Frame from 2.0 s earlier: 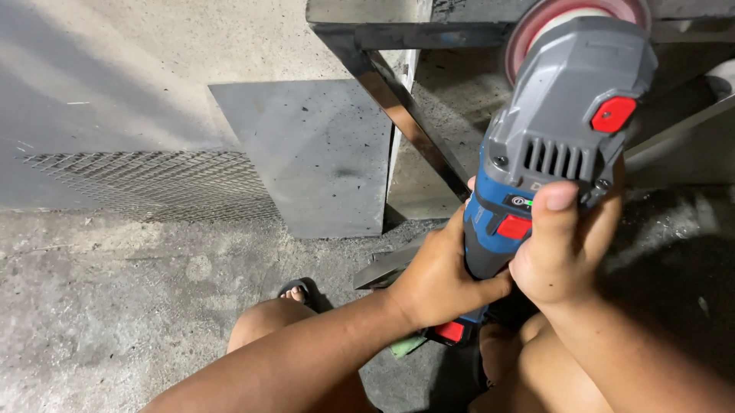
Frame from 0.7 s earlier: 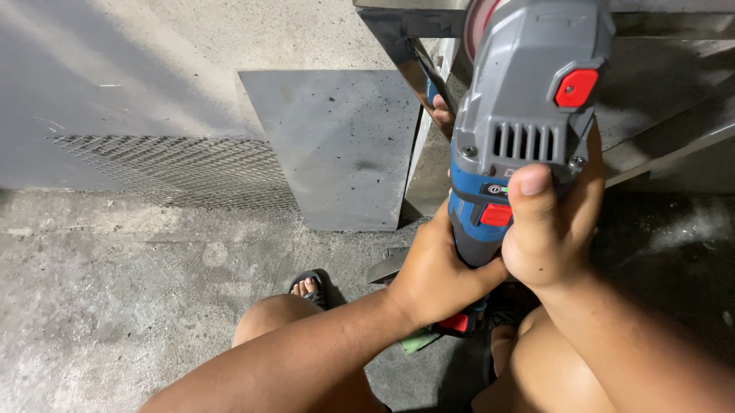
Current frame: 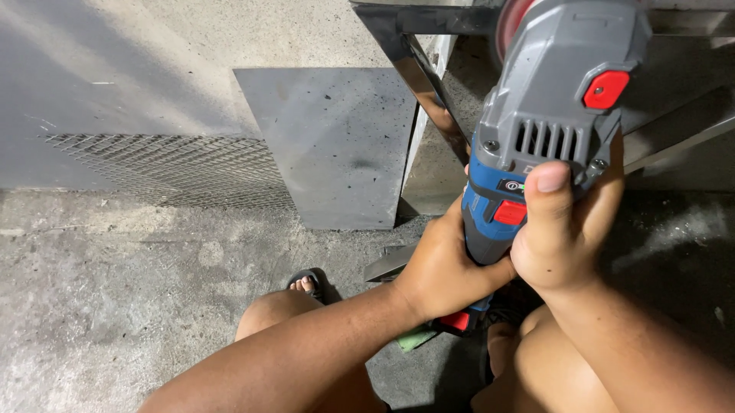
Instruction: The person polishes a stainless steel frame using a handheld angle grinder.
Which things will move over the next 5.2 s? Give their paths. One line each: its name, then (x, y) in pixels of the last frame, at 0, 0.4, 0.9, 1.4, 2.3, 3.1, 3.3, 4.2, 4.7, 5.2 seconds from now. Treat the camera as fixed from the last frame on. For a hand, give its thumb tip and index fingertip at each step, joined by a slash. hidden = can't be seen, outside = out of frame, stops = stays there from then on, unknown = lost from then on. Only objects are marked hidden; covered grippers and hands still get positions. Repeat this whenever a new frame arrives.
blue and gray angle grinder: (536, 153) (520, 154) (538, 157) (525, 155) (538, 159) (515, 155) (521, 155) (527, 156) (532, 156) (551, 162)
right hand: (545, 170)/(562, 100) (530, 174)/(535, 103) (545, 176)/(554, 103) (537, 175)/(544, 105) (547, 178)/(554, 107) (522, 172)/(529, 95) (528, 172)/(537, 95) (537, 173)/(546, 101) (540, 173)/(541, 103) (557, 180)/(573, 110)

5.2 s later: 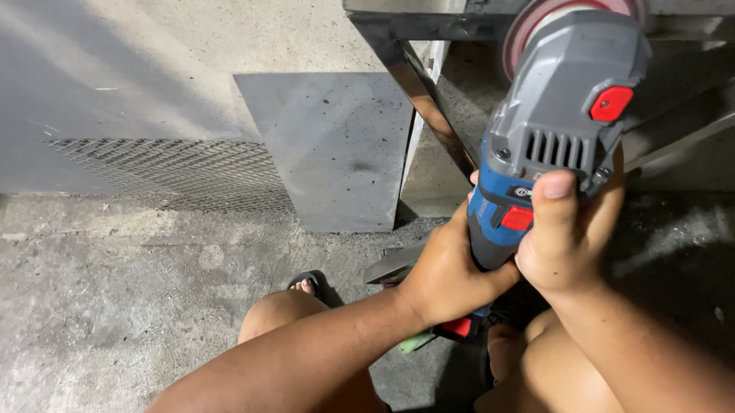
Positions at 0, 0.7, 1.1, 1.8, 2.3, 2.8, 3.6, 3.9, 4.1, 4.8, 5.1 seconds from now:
blue and gray angle grinder: (544, 161) (501, 155) (522, 153) (520, 153) (502, 153) (537, 153) (517, 153) (521, 154) (519, 154) (532, 158) (568, 169)
left hand: (510, 269)/(501, 206) (493, 258)/(480, 199) (499, 263)/(488, 198) (500, 261)/(488, 200) (496, 255)/(482, 199) (512, 262)/(500, 198) (502, 260)/(486, 194) (504, 262)/(491, 200) (506, 261)/(493, 198) (513, 262)/(497, 199) (520, 271)/(510, 213)
right hand: (550, 177)/(564, 109) (504, 171)/(516, 101) (526, 169)/(549, 101) (522, 168)/(541, 101) (504, 169)/(516, 97) (540, 169)/(567, 96) (519, 169)/(525, 96) (524, 171)/(538, 98) (525, 170)/(537, 106) (538, 174)/(552, 102) (587, 190)/(585, 121)

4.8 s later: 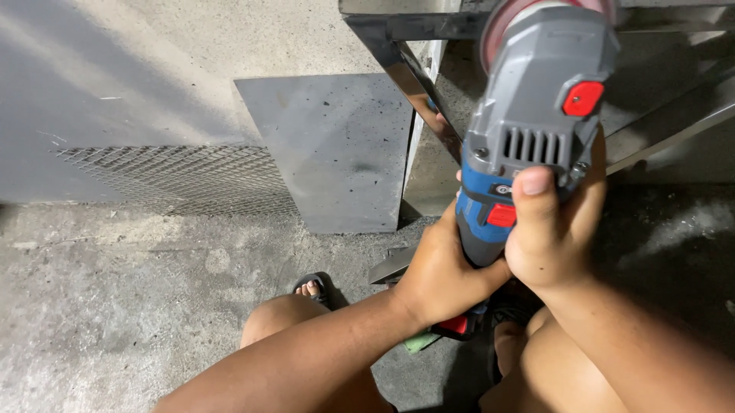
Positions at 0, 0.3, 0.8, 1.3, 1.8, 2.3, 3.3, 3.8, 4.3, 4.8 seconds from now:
blue and gray angle grinder: (525, 158) (562, 169) (556, 168) (536, 160) (504, 155) (516, 157) (492, 154) (518, 155) (503, 157) (521, 159)
left hand: (509, 263)/(492, 200) (516, 271)/(506, 213) (516, 274)/(507, 211) (514, 265)/(502, 207) (503, 256)/(489, 203) (504, 260)/(490, 202) (494, 256)/(477, 204) (509, 260)/(494, 201) (504, 258)/(487, 207) (512, 263)/(496, 203)
right hand: (528, 175)/(543, 102) (577, 190)/(577, 120) (557, 187)/(593, 110) (542, 179)/(572, 108) (509, 173)/(525, 112) (521, 174)/(536, 105) (494, 172)/(505, 105) (524, 175)/(542, 101) (507, 175)/(514, 110) (525, 176)/(540, 107)

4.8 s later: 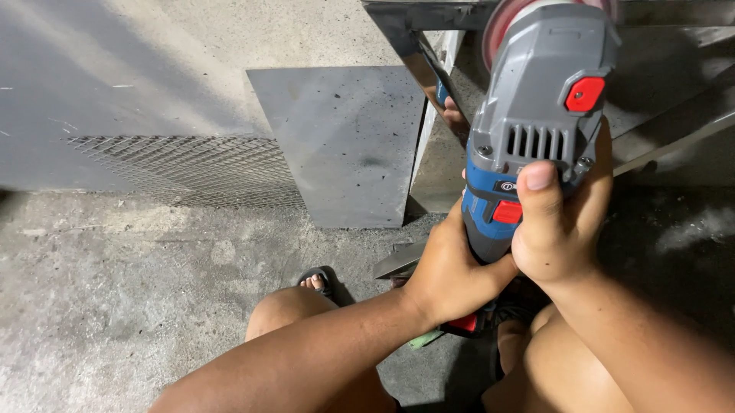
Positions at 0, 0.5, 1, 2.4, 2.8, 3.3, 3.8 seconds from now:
blue and gray angle grinder: (528, 154) (521, 151) (503, 150) (505, 154) (522, 160) (497, 153) (506, 155)
left hand: (517, 259)/(501, 199) (513, 257)/(498, 202) (506, 254)/(491, 204) (507, 254)/(490, 203) (512, 260)/(498, 206) (505, 254)/(486, 207) (506, 256)/(489, 203)
right hand: (532, 170)/(548, 101) (527, 168)/(541, 106) (508, 166)/(514, 108) (510, 169)/(516, 113) (527, 176)/(542, 113) (501, 170)/(507, 120) (509, 170)/(518, 113)

